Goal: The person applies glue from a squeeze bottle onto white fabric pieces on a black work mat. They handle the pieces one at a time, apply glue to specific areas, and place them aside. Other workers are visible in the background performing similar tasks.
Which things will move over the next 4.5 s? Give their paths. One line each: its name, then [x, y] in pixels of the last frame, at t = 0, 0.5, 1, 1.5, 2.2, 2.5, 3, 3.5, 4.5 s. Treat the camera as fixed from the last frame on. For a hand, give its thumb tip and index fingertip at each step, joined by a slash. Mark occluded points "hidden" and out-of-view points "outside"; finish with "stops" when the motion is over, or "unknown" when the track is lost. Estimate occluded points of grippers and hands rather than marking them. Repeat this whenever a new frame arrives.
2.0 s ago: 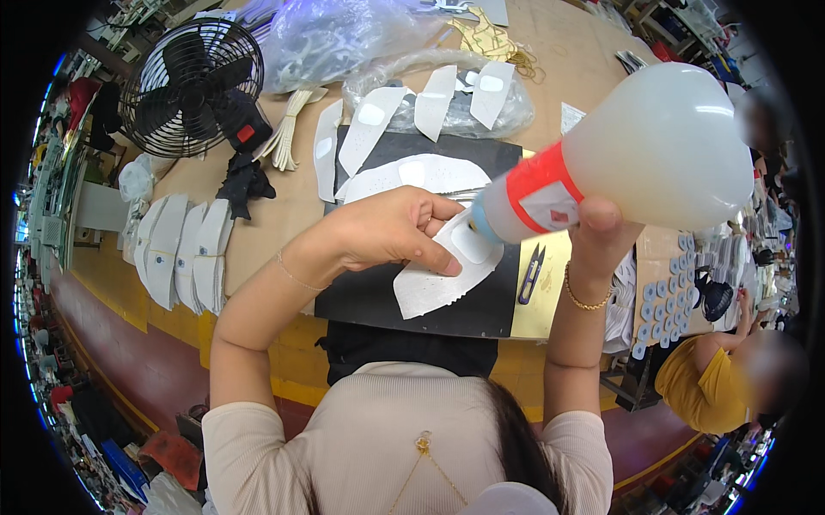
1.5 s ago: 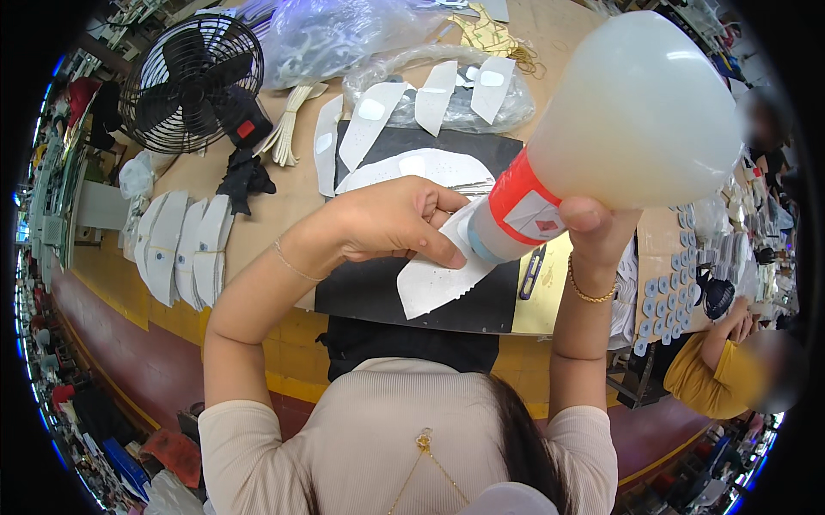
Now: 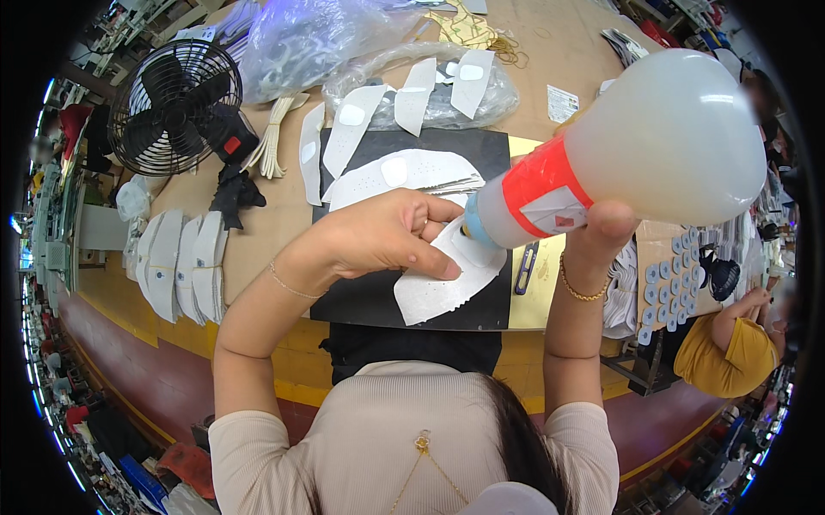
large glue squeeze bottle with red label: [621, 157] [688, 209] [676, 217] [639, 185] [622, 179] [630, 145] [624, 133] [616, 115] [638, 145]
white fabric piece with patch: [450, 273] [504, 145] [514, 102] stops
white fabric piece with patch: [402, 171] [402, 171] [402, 171] [414, 169] [409, 171] [437, 224] [442, 250] [442, 259] [434, 252]
left hand: [451, 276]/[478, 240] [517, 139]/[517, 102] [428, 151]/[417, 123] [405, 180]/[395, 161] [412, 194]/[392, 178] [453, 224]/[458, 195] [453, 252]/[472, 217] [451, 262]/[478, 225] [437, 250]/[466, 205]
right hand: [564, 201]/[565, 145] [704, 229]/[692, 180] [695, 239]/[668, 180] [662, 210]/[624, 153] [646, 206]/[604, 150] [617, 169]/[612, 108] [567, 173]/[592, 104] [541, 174]/[559, 116] [576, 195]/[591, 117]

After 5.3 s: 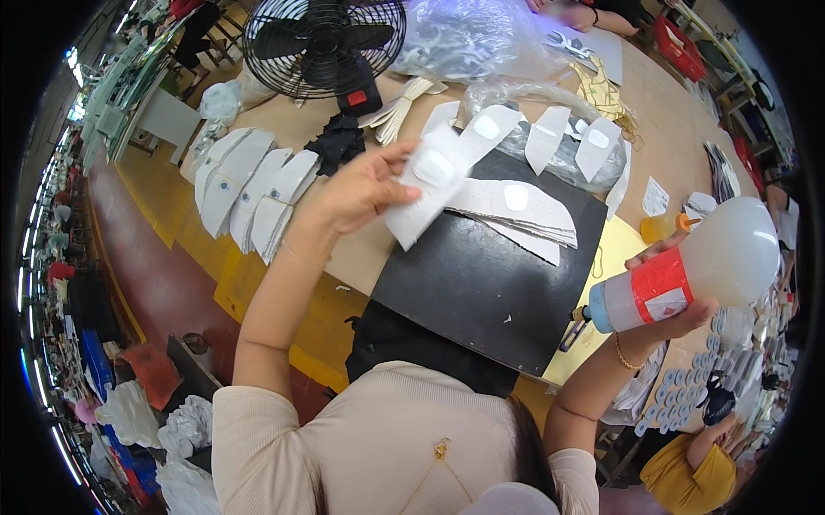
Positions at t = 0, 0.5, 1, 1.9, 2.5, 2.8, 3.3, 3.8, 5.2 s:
large glue squeeze bottle with red label: [687, 270] [694, 294] [692, 300] [696, 307] [666, 258] [665, 257] [675, 265] [684, 247] [691, 270]
white fabric piece with patch: [428, 184] [385, 124] [382, 160] [365, 208] stops
white fabric piece with patch: [513, 200] [513, 200] [513, 200] [518, 200] [506, 235] [511, 283] [517, 300] [522, 305] [535, 314]
left hand: [421, 195]/[431, 152] [373, 134]/[362, 104] [358, 177]/[350, 144] [498, 198]/[501, 174] [501, 237]/[510, 221] [509, 283]/[533, 260] [515, 299]/[542, 279] [525, 304]/[551, 284] [527, 309]/[553, 288]
right hand: [706, 316]/[681, 230] [713, 336]/[689, 253] [714, 335]/[686, 261] [716, 340]/[693, 264] [655, 284]/[670, 234] [616, 271]/[642, 233] [609, 278]/[640, 245] [606, 269]/[636, 235] [612, 284]/[638, 258]

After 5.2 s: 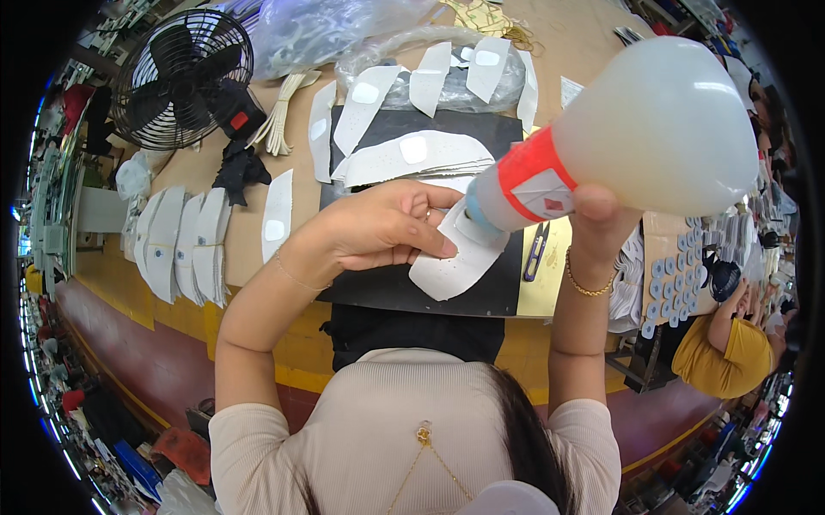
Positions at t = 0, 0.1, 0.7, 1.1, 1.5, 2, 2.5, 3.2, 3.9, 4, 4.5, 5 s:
large glue squeeze bottle with red label: [619, 142] [619, 138] [692, 217] [714, 273] [691, 244] [650, 207] [649, 204] [606, 155] [622, 143] [621, 143] [610, 125] [609, 126]
white fabric piece with patch: [458, 254] [457, 255] [491, 232] [566, 179] [559, 178] stops
white fabric piece with patch: [415, 152] [415, 152] [415, 152] [415, 152] [427, 145] [424, 144] [426, 147] [435, 226] [447, 233] [450, 236] stops
left hand: [448, 252]/[477, 219] [450, 251]/[477, 217] [476, 244]/[503, 202] [559, 187]/[558, 147] [406, 154]/[396, 126] [408, 157]/[401, 135] [412, 160]/[411, 132] [442, 226]/[460, 193] [453, 245]/[477, 209] [453, 249]/[477, 210] [459, 247]/[485, 211] [462, 246]/[485, 208]
right hand: [524, 190]/[547, 151] [538, 190]/[559, 142] [719, 263]/[678, 173] [732, 327]/[710, 231] [715, 288]/[676, 202] [670, 248]/[626, 171] [675, 240]/[629, 165] [561, 179]/[581, 129] [539, 183]/[569, 138] [536, 180]/[569, 137] [527, 178]/[554, 132] [515, 189]/[541, 138]

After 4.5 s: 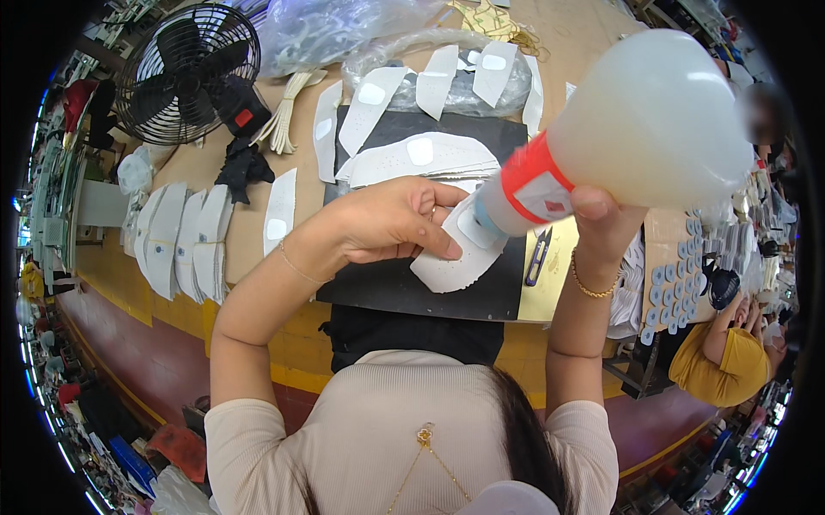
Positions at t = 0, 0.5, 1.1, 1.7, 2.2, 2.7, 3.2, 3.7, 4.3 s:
large glue squeeze bottle with red label: [619, 139] [619, 140] [649, 161] [714, 277] [706, 274] [686, 242] [621, 182] [658, 177] [660, 176]
white fabric piece with patch: [459, 250] [458, 250] [472, 245] [577, 263] stops
white fabric piece with patch: [420, 153] [420, 153] [420, 153] [420, 153] [420, 153] [432, 152] [405, 192] [462, 262] [476, 269]
left hand: [464, 256]/[490, 220] [467, 255]/[490, 217] [462, 250]/[487, 211] [554, 270]/[573, 232] [399, 151]/[395, 123] [410, 158]/[406, 132] [427, 184]/[422, 168] [480, 266]/[497, 242] [478, 282]/[506, 248]
right hand: [536, 190]/[563, 144] [524, 200]/[551, 150] [569, 213]/[587, 154] [741, 325]/[720, 230] [730, 318]/[709, 228] [717, 291]/[678, 193] [616, 214]/[589, 142] [613, 200]/[616, 160] [542, 222]/[580, 170]

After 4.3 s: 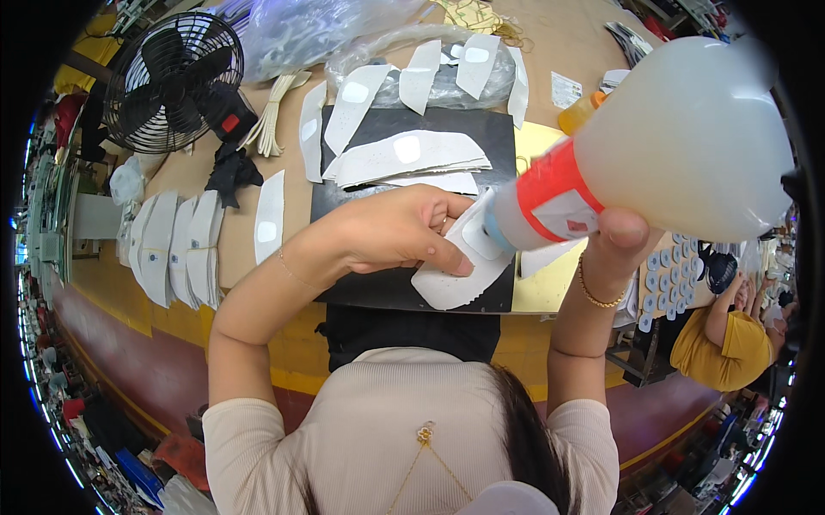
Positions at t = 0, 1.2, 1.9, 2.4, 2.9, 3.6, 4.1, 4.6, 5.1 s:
large glue squeeze bottle with red label: [647, 157] [699, 218] [708, 265] [675, 212] [614, 152] [566, 114] [584, 118] stops
white fabric piece with patch: [464, 261] [472, 231] [527, 117] stops
white fabric piece with patch: [407, 151] [407, 151] [407, 151] [426, 148] [395, 170] [412, 209] [421, 227] [427, 239] [430, 240]
left hand: [465, 273]/[493, 239] [466, 251]/[497, 201] [437, 126]/[436, 101] [410, 159]/[401, 135] [393, 179]/[383, 138] [415, 214]/[426, 163] [424, 233]/[447, 174] [439, 236]/[463, 183] [440, 233]/[465, 183]
right hand: [528, 210]/[564, 156] [733, 267]/[690, 169] [730, 306]/[711, 219] [706, 251]/[656, 168] [624, 191]/[594, 125] [522, 145]/[540, 107] [506, 163]/[534, 120] [508, 165]/[531, 119] [504, 188]/[524, 129]

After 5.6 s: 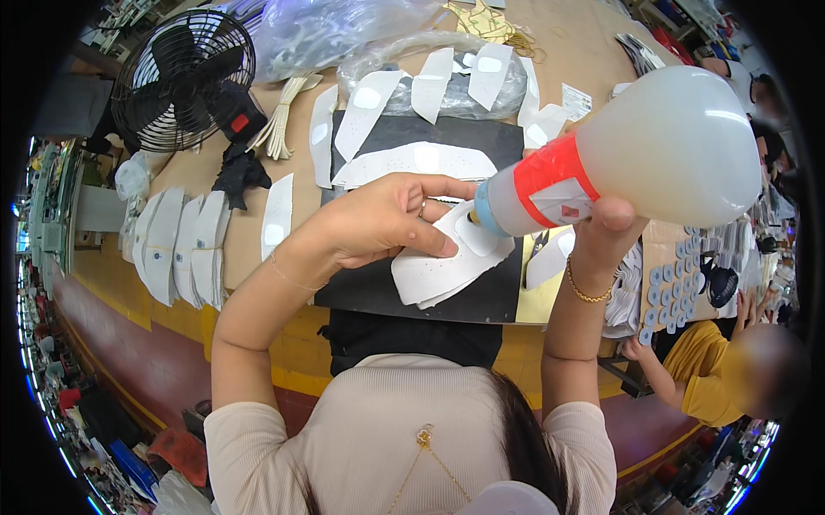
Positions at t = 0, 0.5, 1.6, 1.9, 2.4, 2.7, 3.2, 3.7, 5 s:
large glue squeeze bottle with red label: [625, 157] [657, 197] [636, 193] [628, 183] [625, 162] [626, 165] [618, 148] [615, 151] [620, 178]
white fabric piece with patch: [450, 257] [415, 219] [343, 191] stops
white fabric piece with patch: hidden hidden [291, 162] [335, 222] [432, 265] [432, 265] [439, 265] [434, 251] [249, 249]
left hand: [451, 252]/[478, 199] [412, 239]/[433, 171] [277, 184]/[272, 166] [329, 218]/[323, 158] [434, 269]/[452, 228] [436, 262]/[452, 222] [439, 263]/[468, 223] [439, 250]/[465, 207] [247, 264]/[238, 242]
right hand: [564, 204]/[575, 149] [704, 235]/[645, 143] [684, 224]/[627, 142] [685, 214]/[611, 135] [573, 223]/[582, 141] [546, 212]/[575, 152] [538, 208]/[555, 146] [527, 234]/[544, 157] [683, 208]/[603, 133]

